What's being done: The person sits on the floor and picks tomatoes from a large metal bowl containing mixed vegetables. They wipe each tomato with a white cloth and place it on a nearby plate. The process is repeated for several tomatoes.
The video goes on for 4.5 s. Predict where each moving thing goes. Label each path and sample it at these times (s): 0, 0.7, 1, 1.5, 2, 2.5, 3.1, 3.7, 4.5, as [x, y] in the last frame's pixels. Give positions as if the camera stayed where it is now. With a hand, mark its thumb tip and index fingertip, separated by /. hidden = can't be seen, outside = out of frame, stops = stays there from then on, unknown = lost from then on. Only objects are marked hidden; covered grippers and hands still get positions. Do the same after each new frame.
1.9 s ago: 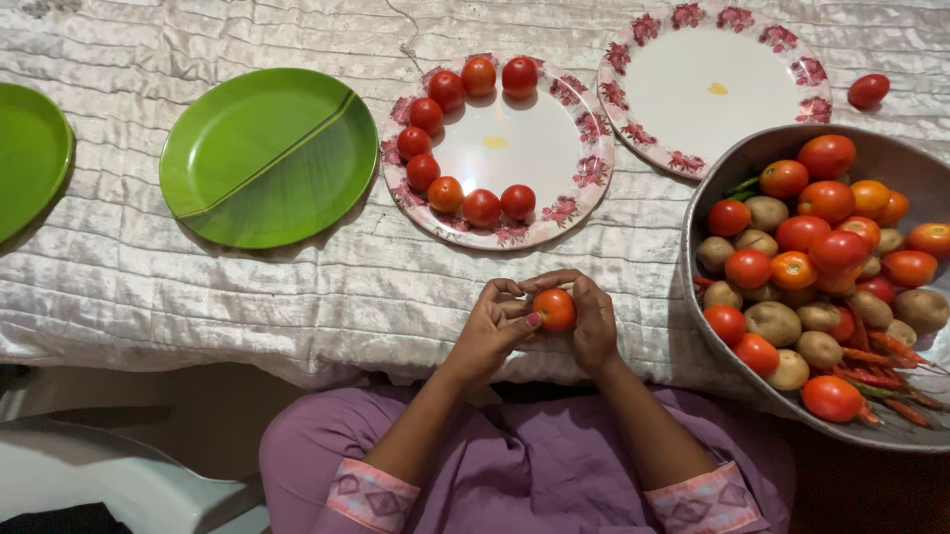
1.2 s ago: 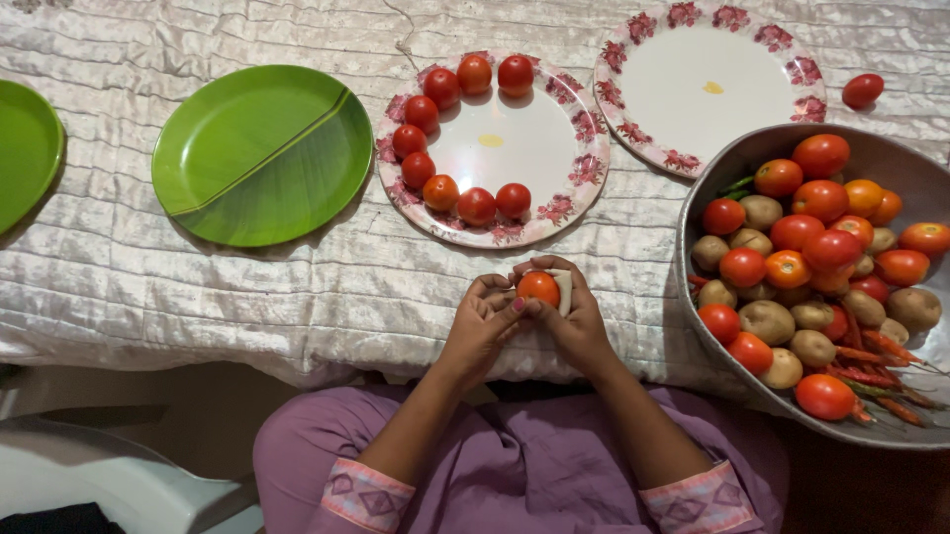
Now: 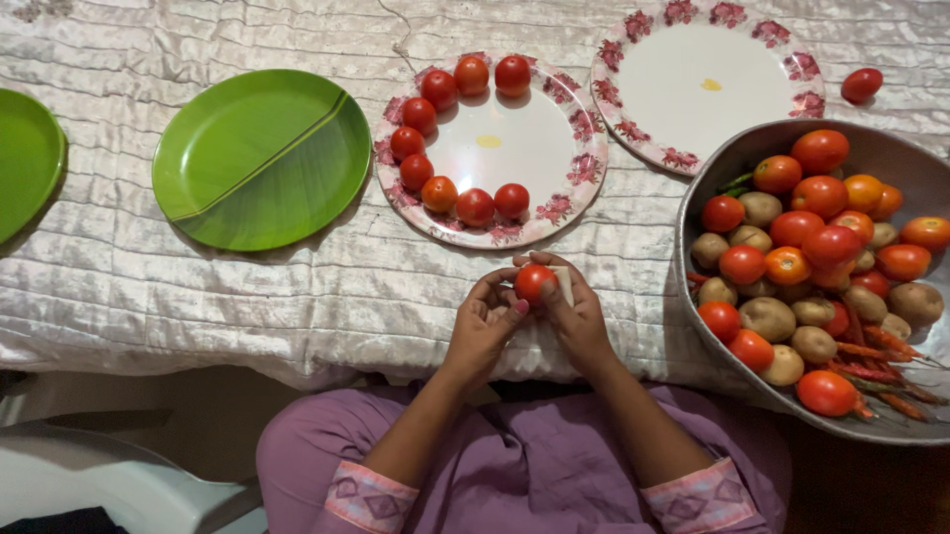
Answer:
small red tomato: [534, 285] [533, 287] [527, 289] [530, 304] [533, 320] [524, 303] [529, 308] [533, 314] [521, 302]
small white cloth: [563, 283] [569, 280] hidden hidden hidden [548, 297] hidden hidden hidden
left hand: [524, 304]/[520, 272] [524, 304]/[516, 278] [518, 301]/[514, 280] [523, 317]/[516, 284] [524, 329]/[528, 294] [502, 311]/[519, 293] [526, 325]/[515, 305] [514, 323]/[520, 301] [526, 315]/[515, 286]
right hand: [550, 281]/[535, 259] [562, 269]/[538, 263] [555, 291]/[530, 262] [516, 313]/[510, 283] [553, 306]/[524, 298] [550, 306]/[526, 270] [521, 316]/[512, 291] [563, 294]/[523, 287] [518, 314]/[513, 290]

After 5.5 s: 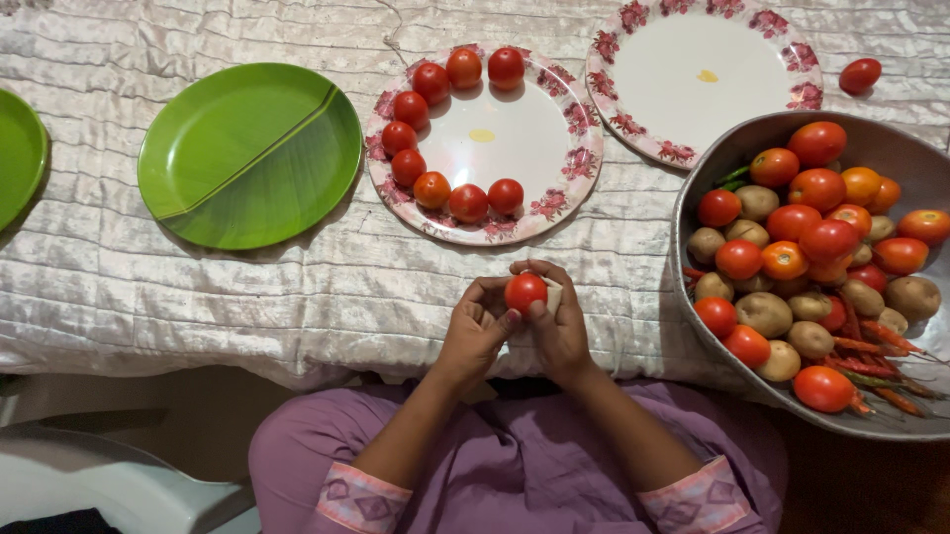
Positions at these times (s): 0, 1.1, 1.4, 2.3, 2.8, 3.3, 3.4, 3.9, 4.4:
small red tomato: [525, 294] [534, 321] [536, 322] [516, 309] [539, 327] [523, 308] [515, 305] [514, 308] [532, 323]
left hand: [517, 311]/[513, 284] [522, 334]/[510, 303] [517, 329]/[515, 293] [524, 322]/[504, 297] [528, 339]/[513, 306] [513, 319]/[503, 296] [510, 312]/[501, 291] [511, 310]/[515, 288] [517, 327]/[531, 296]
right hand: [536, 302]/[532, 265] [563, 298]/[522, 299] [568, 291]/[524, 300] [511, 327]/[507, 295] [567, 296]/[527, 309] [531, 315]/[522, 283] [515, 322]/[518, 280] [508, 317]/[507, 282] [561, 296]/[517, 299]

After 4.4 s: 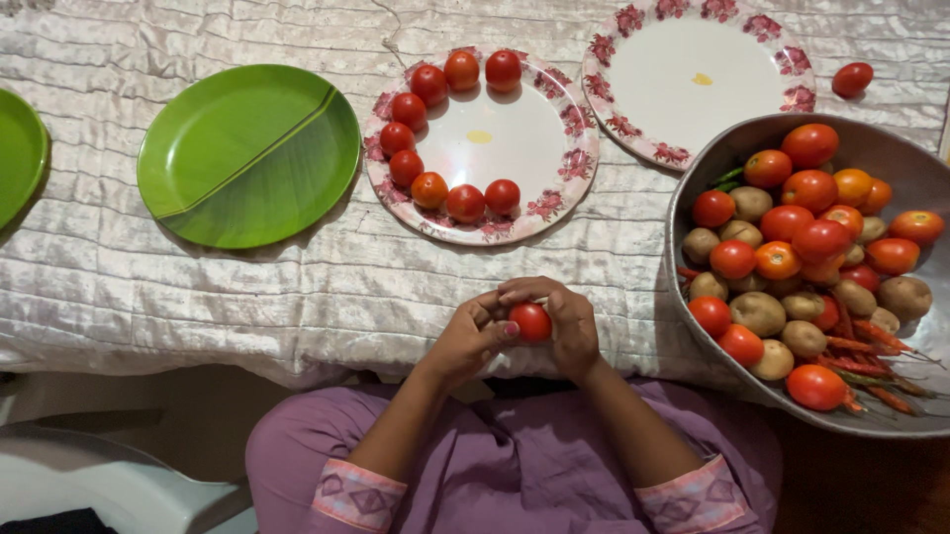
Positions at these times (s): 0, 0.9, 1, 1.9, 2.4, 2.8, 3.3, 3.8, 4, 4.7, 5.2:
small red tomato: [530, 322] [525, 298] [517, 297] [528, 309] [525, 320] [534, 319] [523, 312] [531, 315] [520, 306] [504, 240] [443, 139]
small white cloth: hidden [550, 286] [543, 298] [544, 297] [543, 309] [549, 302] [545, 299] [548, 294] [548, 295] [584, 271] [575, 266]
left hand: [515, 326]/[529, 295] [528, 325]/[510, 287] [522, 321]/[502, 282] [524, 334]/[512, 297] [517, 346]/[520, 311] [525, 347]/[523, 318] [524, 335]/[516, 306] [544, 337]/[526, 290] [533, 326]/[513, 281] [509, 268]/[494, 223] [456, 157]/[440, 126]
right hand: [558, 295]/[514, 299] [544, 286]/[527, 266] [512, 305]/[522, 268] [511, 320]/[508, 285] [512, 337]/[516, 283] [515, 345]/[509, 298] [542, 304]/[513, 281] [554, 291]/[517, 280] [540, 296]/[517, 281] [571, 251]/[562, 249] [576, 245]/[561, 244]

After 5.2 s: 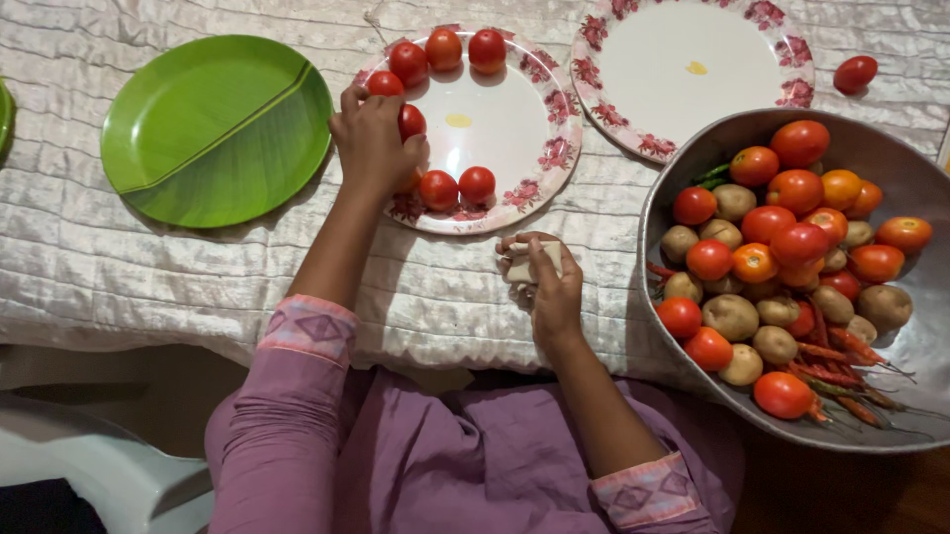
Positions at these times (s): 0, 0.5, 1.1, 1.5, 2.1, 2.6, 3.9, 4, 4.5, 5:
small orange-red tomato: [710, 260] [710, 260] [710, 260] [631, 257] [511, 254] [475, 273] [481, 286] [476, 286] [485, 304] [487, 299]
small white cloth: [533, 263] [529, 260] [528, 256] [528, 254] [547, 246] [491, 293] [494, 292] [496, 294] [505, 301] [507, 289]
left hand: [420, 142]/[404, 110] [415, 139]/[397, 108] [707, 201]/[711, 155] [734, 259]/[743, 240] [511, 263]/[513, 238] [468, 295]/[475, 262] [467, 301]/[475, 274] [468, 300]/[471, 274] [472, 315]/[482, 296] [461, 304]/[478, 279]
right hand: [535, 241]/[521, 239] [531, 239]/[516, 238] [514, 257]/[514, 234] [510, 255]/[511, 232] [543, 235]/[530, 221] [461, 296]/[477, 250] [478, 293]/[471, 268] [471, 298]/[467, 273] [491, 289]/[473, 289] [499, 283]/[475, 276]

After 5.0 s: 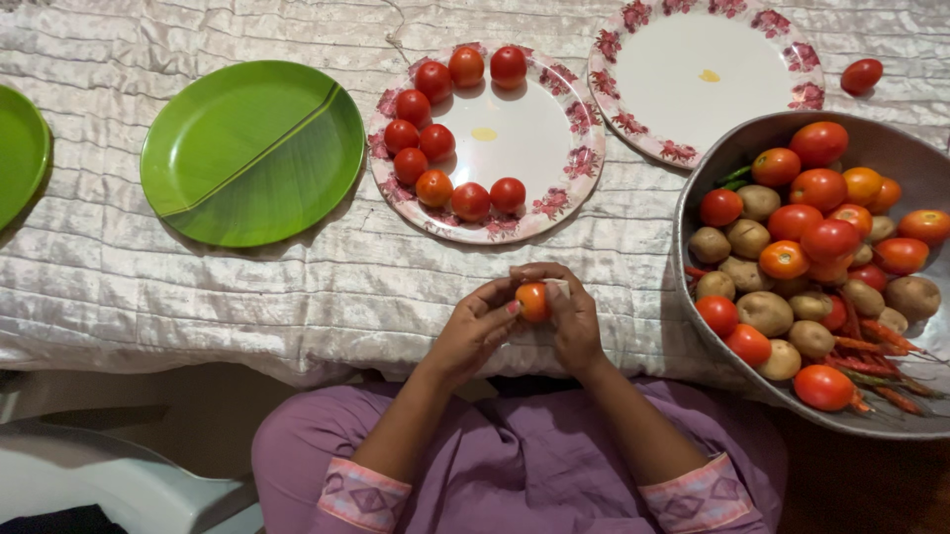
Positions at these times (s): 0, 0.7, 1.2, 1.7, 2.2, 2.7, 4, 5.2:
left hand: [512, 306]/[525, 282] [520, 317]/[525, 284] [522, 322]/[531, 293] [528, 328]/[530, 284] [518, 311]/[515, 292] [524, 328]/[536, 300] [514, 305]/[510, 294] [509, 308]/[536, 311]
right hand: [553, 284]/[527, 278] [517, 312]/[515, 294] [562, 285]/[529, 284] [564, 280]/[533, 273] [517, 308]/[512, 282] [562, 292]/[524, 296] [536, 294]/[523, 274] [561, 285]/[522, 286]

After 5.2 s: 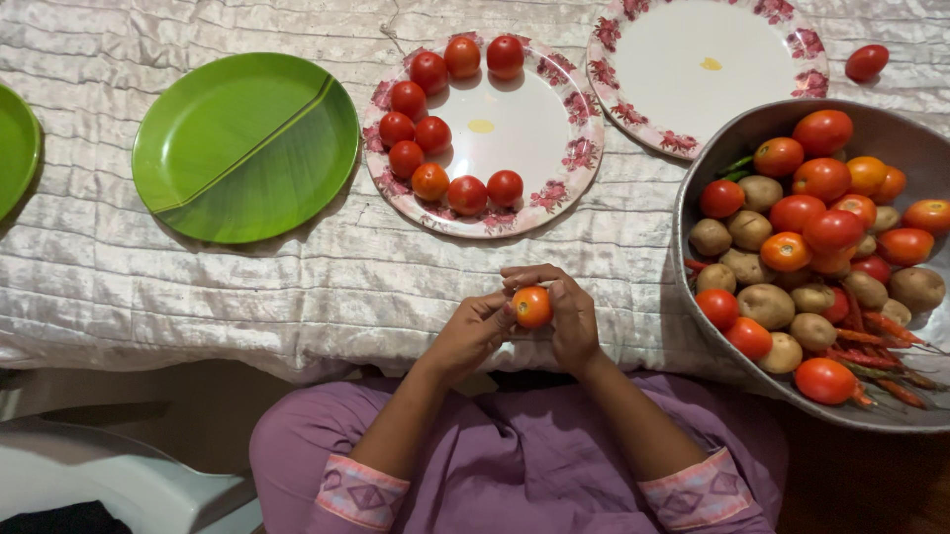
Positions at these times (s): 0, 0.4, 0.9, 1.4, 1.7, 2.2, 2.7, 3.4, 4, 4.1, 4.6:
left hand: [508, 306]/[535, 309] [519, 313]/[533, 291] [522, 324]/[531, 292] [518, 315]/[523, 286] [520, 315]/[519, 285] [526, 322]/[528, 287] [526, 320]/[534, 284] [522, 313]/[529, 282] [525, 320]/[537, 289] [524, 313]/[530, 281] [524, 317]/[529, 279]
right hand: [560, 282]/[521, 283] [562, 277]/[524, 274] [564, 286]/[530, 272] [529, 305]/[526, 276] [512, 318]/[511, 288] [543, 300]/[523, 290] [565, 278]/[529, 284] [517, 304]/[516, 284] [552, 281]/[524, 279] [547, 284]/[523, 276] [515, 309]/[513, 289]

